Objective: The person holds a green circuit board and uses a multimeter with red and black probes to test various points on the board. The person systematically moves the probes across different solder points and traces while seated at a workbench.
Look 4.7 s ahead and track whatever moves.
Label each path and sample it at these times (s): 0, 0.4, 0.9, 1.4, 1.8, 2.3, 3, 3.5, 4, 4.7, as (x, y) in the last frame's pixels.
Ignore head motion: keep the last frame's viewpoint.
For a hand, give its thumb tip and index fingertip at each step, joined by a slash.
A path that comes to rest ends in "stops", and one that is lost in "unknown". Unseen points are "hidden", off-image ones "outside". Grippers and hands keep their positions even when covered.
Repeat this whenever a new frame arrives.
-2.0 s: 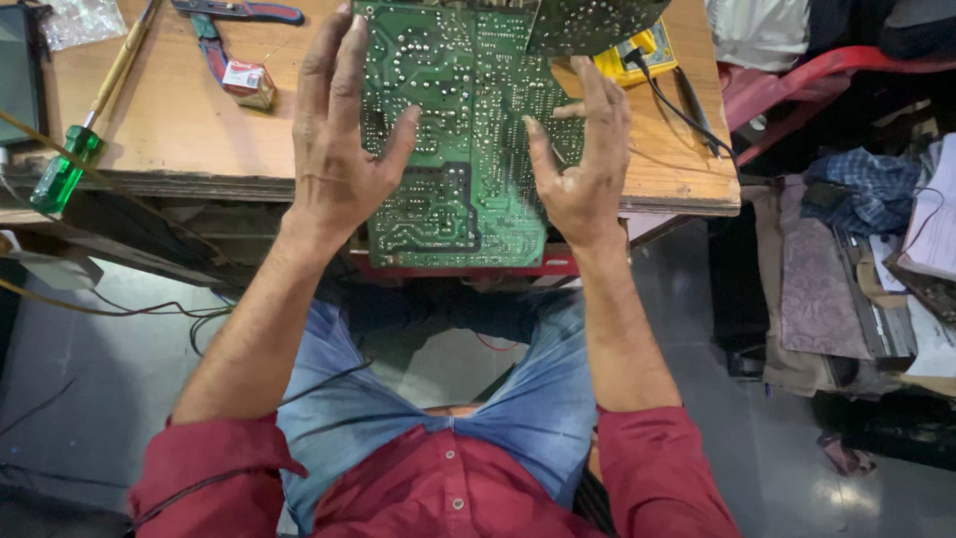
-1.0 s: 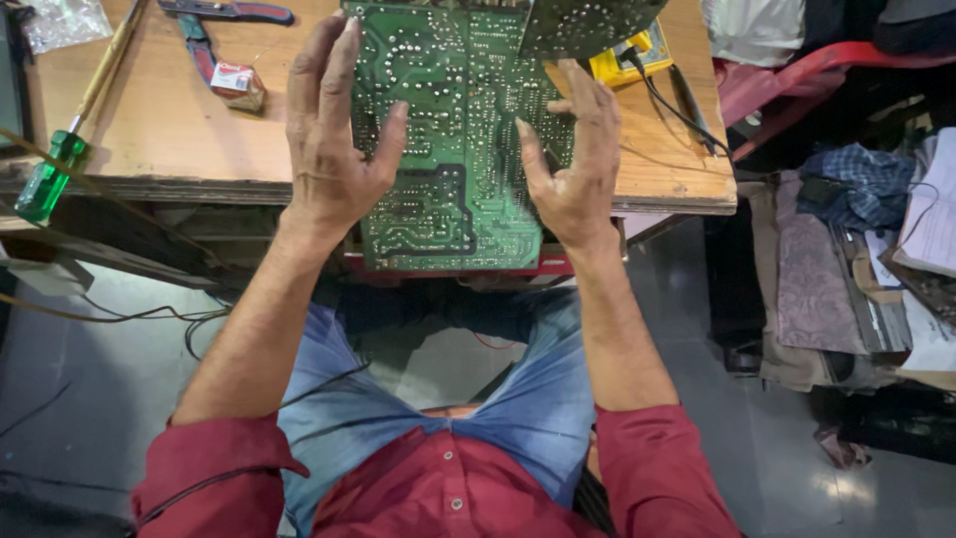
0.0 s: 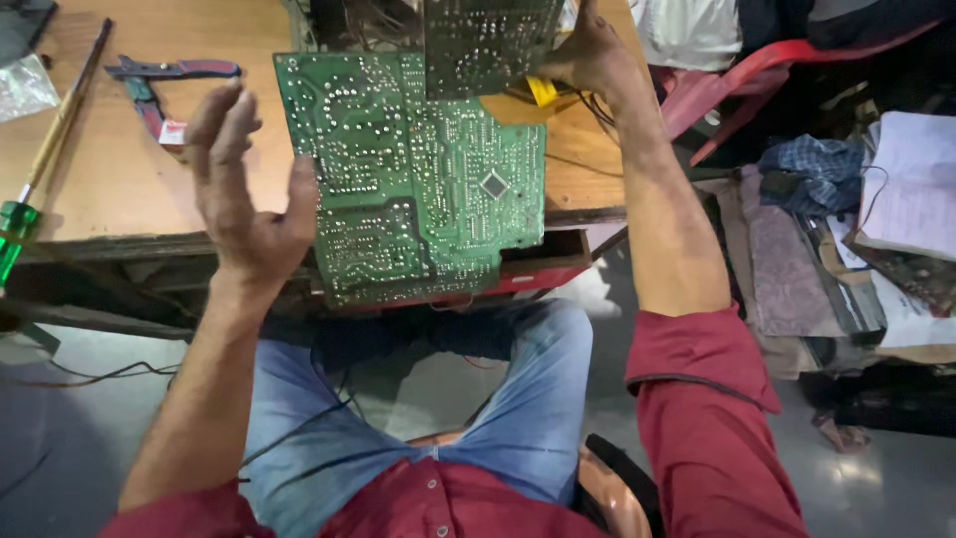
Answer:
yellow multimeter: (550, 72) (576, 40) (558, 44) (564, 35) (563, 25) (556, 47) (576, 38) (581, 29) (562, 35) (562, 23)
left hand: (297, 153)/(247, 100) (277, 155)/(233, 107) (275, 152)/(241, 111) (267, 149)/(240, 115) (268, 147)/(245, 114) (264, 146)/(247, 115) (262, 149)/(247, 115) (259, 148)/(244, 115) (256, 145)/(243, 113) (523, 111)/(526, 61)
right hand: (528, 63)/outside (574, 24)/outside (533, 28)/outside (526, 32)/outside (522, 32)/outside (560, 19)/(569, 21) (597, 18)/(601, 22) (609, 15)/(597, 11) (575, 24)/outside (564, 7)/outside

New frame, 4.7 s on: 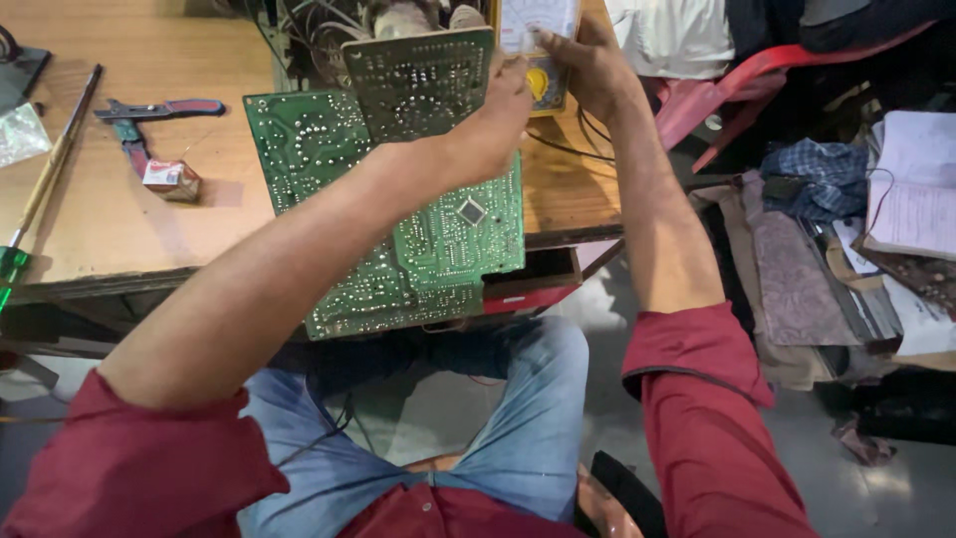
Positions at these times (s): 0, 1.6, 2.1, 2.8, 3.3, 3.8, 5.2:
yellow multimeter: (535, 48) hidden hidden (506, 109) (485, 87) hidden hidden

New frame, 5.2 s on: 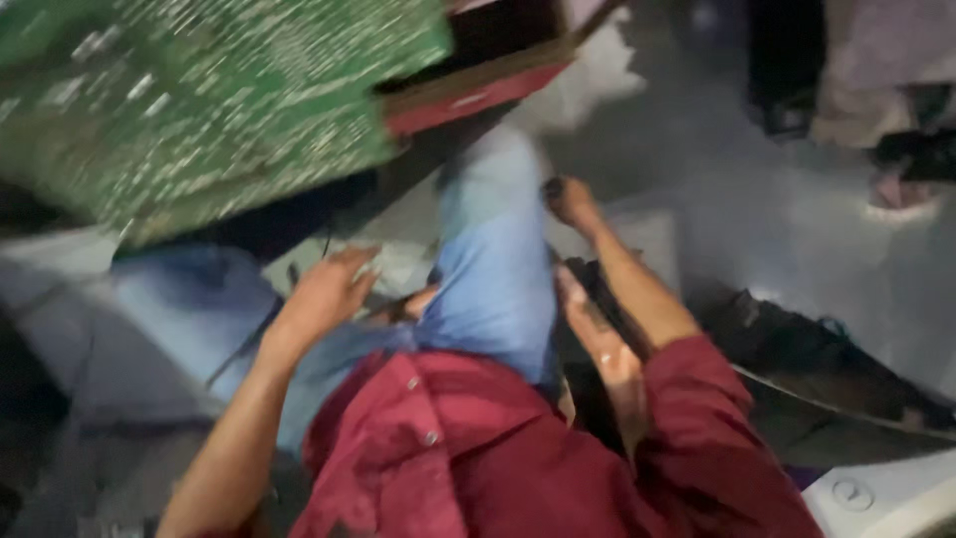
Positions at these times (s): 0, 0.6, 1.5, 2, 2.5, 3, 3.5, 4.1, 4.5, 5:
red-tipped probe with red lead: hidden hidden hidden (689, 232) (397, 84) (399, 194) (377, 225) (366, 203) (415, 175) (418, 255)
left hand: (374, 276)/(376, 252) (548, 208)/(576, 176) (623, 126)/(648, 78) (714, 125)/(718, 130) unknown
right hand: (536, 191)/(532, 176) (483, 146)/(486, 120) (563, 143)/(555, 121) (830, 99)/(830, 59) (812, 25)/(803, 19) outside outside outside outside outside

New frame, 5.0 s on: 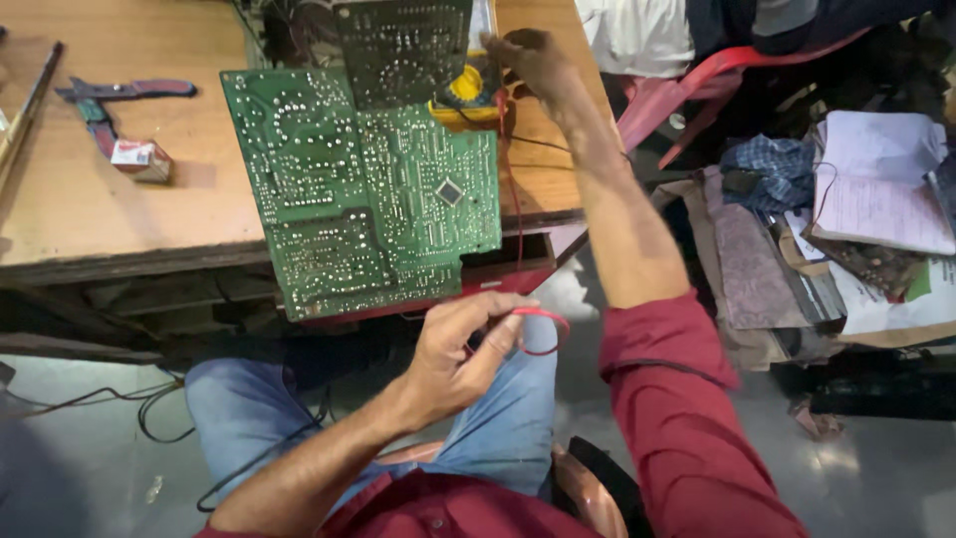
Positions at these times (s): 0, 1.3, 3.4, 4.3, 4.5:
yellow multimeter: (471, 72) (547, 21) (453, 88) stops
red-tipped probe with red lead: (485, 326) (485, 324) (439, 326) (417, 335) (354, 339)
black-tipped probe with black lead: (590, 118) (590, 118) hidden (580, 397) (653, 394)
left hand: (515, 322)/(529, 306) (514, 318)/(525, 306) (487, 366)/(498, 339) (488, 403)/(494, 380) (361, 379)/(358, 365)
right hand: (483, 37)/(487, 57) (566, 32)/(571, 5) unknown

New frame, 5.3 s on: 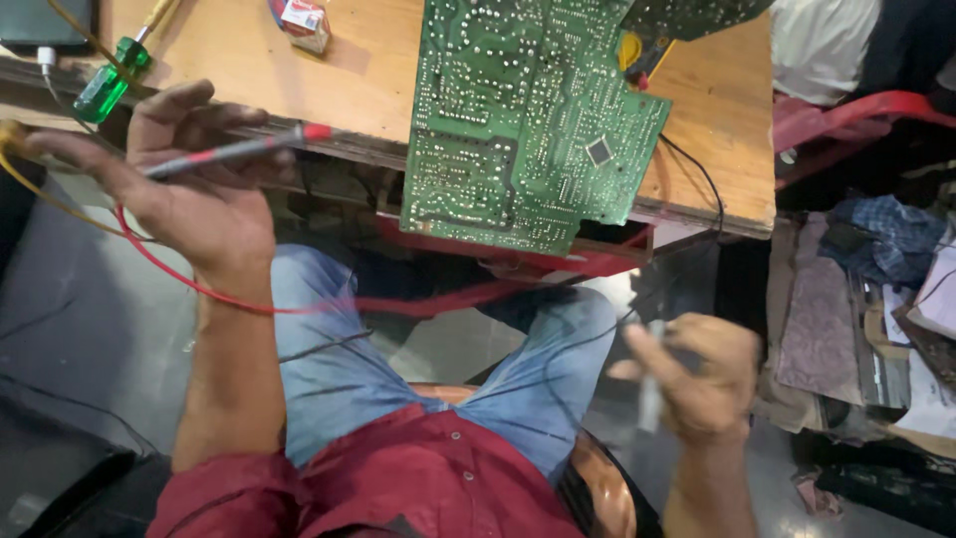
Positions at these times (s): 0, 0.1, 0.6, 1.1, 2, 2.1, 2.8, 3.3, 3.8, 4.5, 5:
yellow multimeter: (639, 54) (639, 54) (639, 54) (639, 54) (639, 54) (639, 54) (639, 54) (639, 54) (639, 54) (625, 80) (619, 93)
red-tipped probe with red lead: (236, 151) (247, 110) (264, 40) (277, 48) (343, 39) (345, 48) (373, 62) (381, 87) (396, 62) (399, 35) (393, 23)
black-tipped probe with black lead: (651, 377) (732, 380) (922, 171) (774, 209) (714, 195) (703, 191) (696, 168) (688, 174) (675, 172) (742, 185) (665, 118)
left hand: (40, 155)/(207, 108) (98, 114)/(213, 73) (269, 34)/(275, 1) (270, 43)/(282, 24) (376, 21)/outside (379, 28)/outside (414, 39)/(422, 29) (419, 64)/(427, 54) (454, 43)/(454, 30) (470, 24)/(465, 21) (469, 16)/(469, 7)
right hand: (629, 360)/(652, 338) (711, 346)/(742, 325) (916, 181)/(937, 147) (777, 182)/(790, 178) (695, 154)/(695, 144) (687, 156)/(692, 143) (688, 143)/(699, 122) (683, 146)/(699, 120) (670, 148)/(694, 125) (735, 164)/(754, 144) (668, 86)/(645, 72)

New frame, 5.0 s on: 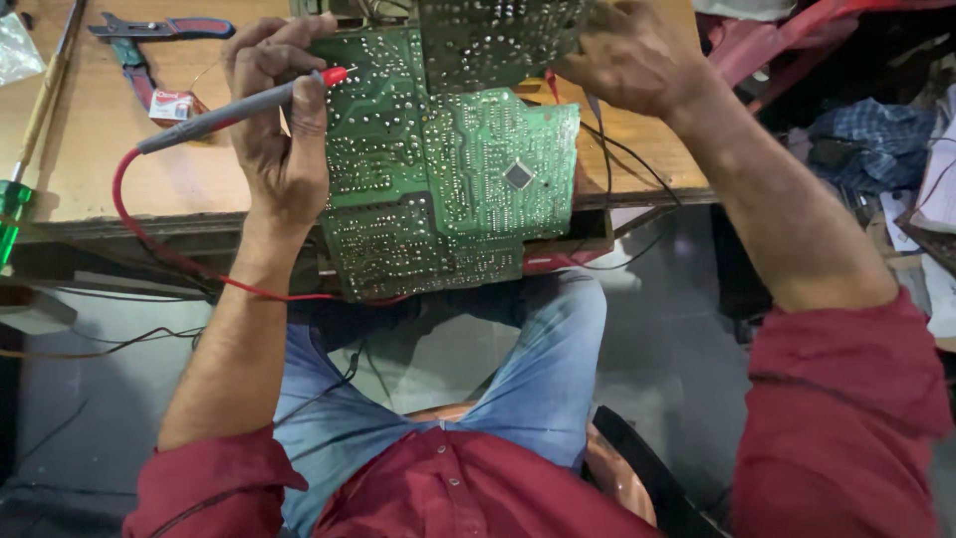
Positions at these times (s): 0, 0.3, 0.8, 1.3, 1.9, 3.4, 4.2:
yellow multimeter: (538, 82) (539, 86) hidden hidden (559, 31) outside (530, 65)
red-tipped probe with red lead: (242, 109) (243, 111) (238, 114) (236, 118) (241, 113) (264, 100) (274, 97)
left hand: (321, 78)/(323, 64) (316, 81)/(321, 67) (313, 83)/(317, 69) (311, 85)/(316, 72) (315, 81)/(319, 68) (327, 77)/(331, 65) (339, 75)/(336, 44)
right hand: (585, 64)/(557, 56) (556, 55)/(528, 45) (545, 58)/(514, 54) (504, 64)/(490, 56) (537, 68)/(551, 58) (511, 71)/(510, 58) (541, 67)/(551, 46)

